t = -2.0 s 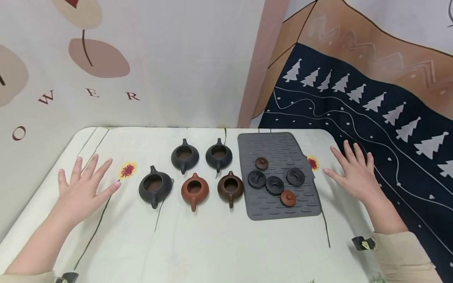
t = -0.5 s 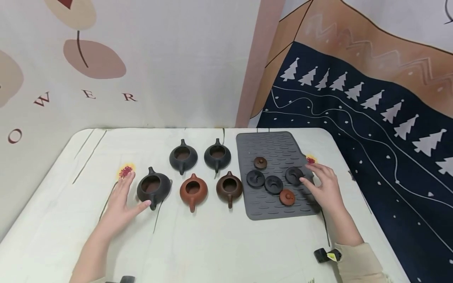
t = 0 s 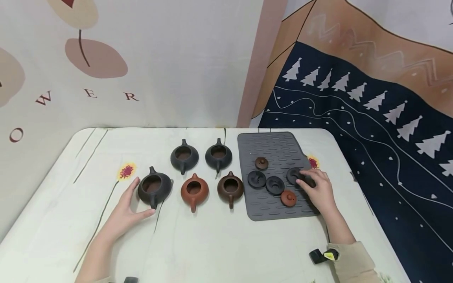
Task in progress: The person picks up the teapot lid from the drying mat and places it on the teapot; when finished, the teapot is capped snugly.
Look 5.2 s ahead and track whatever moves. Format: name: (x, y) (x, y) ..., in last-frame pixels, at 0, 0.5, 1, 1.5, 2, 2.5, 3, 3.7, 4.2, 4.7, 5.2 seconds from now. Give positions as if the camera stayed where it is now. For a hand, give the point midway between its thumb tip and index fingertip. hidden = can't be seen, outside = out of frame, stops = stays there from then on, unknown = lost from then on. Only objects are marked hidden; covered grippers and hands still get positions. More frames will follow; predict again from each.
black teapot lid: (295, 177) (295, 177) (296, 177) (297, 177) (292, 178) (281, 177) (262, 180) (224, 191) (200, 196) (176, 196) (160, 189)
right hand: (293, 177) (293, 177) (294, 177) (295, 178) (289, 178) (277, 178) (258, 180) (219, 190) (195, 195) (174, 194) (157, 187)

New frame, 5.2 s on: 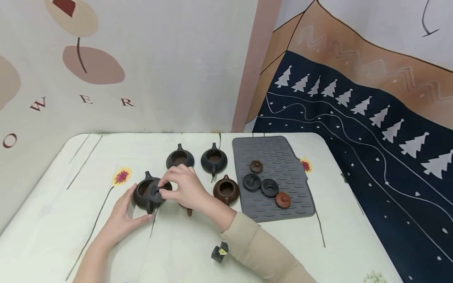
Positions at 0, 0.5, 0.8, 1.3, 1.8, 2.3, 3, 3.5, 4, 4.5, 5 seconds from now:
black teapot lid: (157, 192) (148, 187) (145, 185) (145, 188) stops
right hand: (153, 190) (144, 184) (141, 182) (139, 184) (139, 187) (143, 184) (163, 186) (187, 187) (218, 188) (248, 192) (269, 197)

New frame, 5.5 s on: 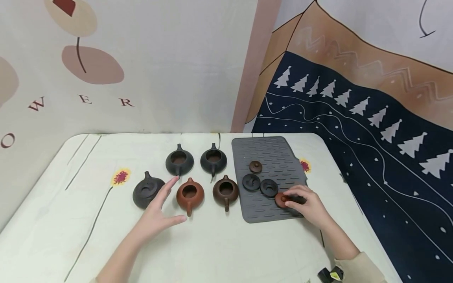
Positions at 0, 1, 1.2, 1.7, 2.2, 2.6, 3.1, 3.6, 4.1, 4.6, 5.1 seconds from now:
red clay teapot lid: (282, 200) (282, 201) (282, 200) (281, 198) (271, 192) (256, 187) (235, 186) (213, 186) (198, 189) (191, 190) (189, 191)
right hand: (278, 199) (277, 200) (278, 200) (276, 198) (265, 194) (250, 187) (229, 187) (207, 187) (191, 189) (184, 191) (181, 190)

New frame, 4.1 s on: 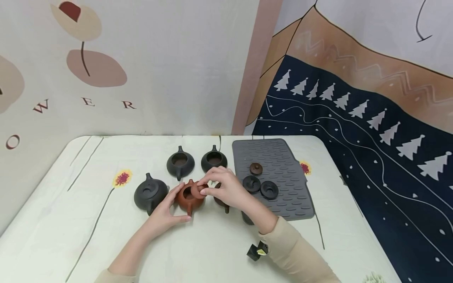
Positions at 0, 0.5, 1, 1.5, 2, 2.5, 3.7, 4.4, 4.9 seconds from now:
red clay teapot lid: (199, 189) (191, 191) stops
left hand: (181, 200) (181, 200) (181, 200) (182, 201) (182, 201) (181, 199) (201, 198) (219, 195) (219, 194)
right hand: (192, 190) (184, 192) (182, 191) (181, 192) (183, 190) (200, 185) (250, 172) (253, 169) (252, 167)

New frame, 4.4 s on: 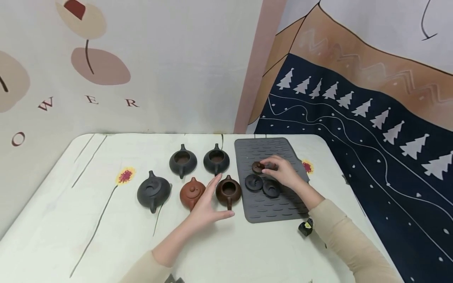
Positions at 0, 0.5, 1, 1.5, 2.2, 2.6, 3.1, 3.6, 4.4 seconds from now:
brown teapot lid: (258, 167) (258, 167) (258, 167) (257, 168) (261, 165) (261, 167) (257, 171) (248, 177) (237, 182)
right hand: (255, 167) (254, 166) (253, 167) (253, 166) (256, 164) (256, 166) (252, 170) (243, 176) (231, 181)

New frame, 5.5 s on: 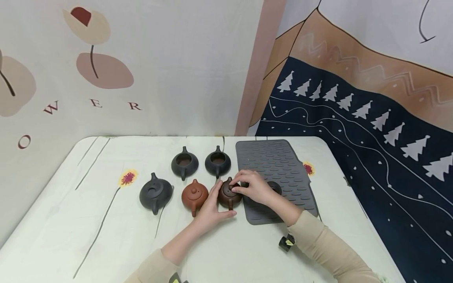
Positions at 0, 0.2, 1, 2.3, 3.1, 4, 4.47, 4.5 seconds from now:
black teapot lid: (275, 188) (275, 188) (275, 188) (275, 188) (272, 190) (270, 184) (260, 173) (260, 173)
right hand: (224, 188) (224, 188) (230, 183) (267, 188) (265, 189) (266, 184) (255, 174) (254, 173)

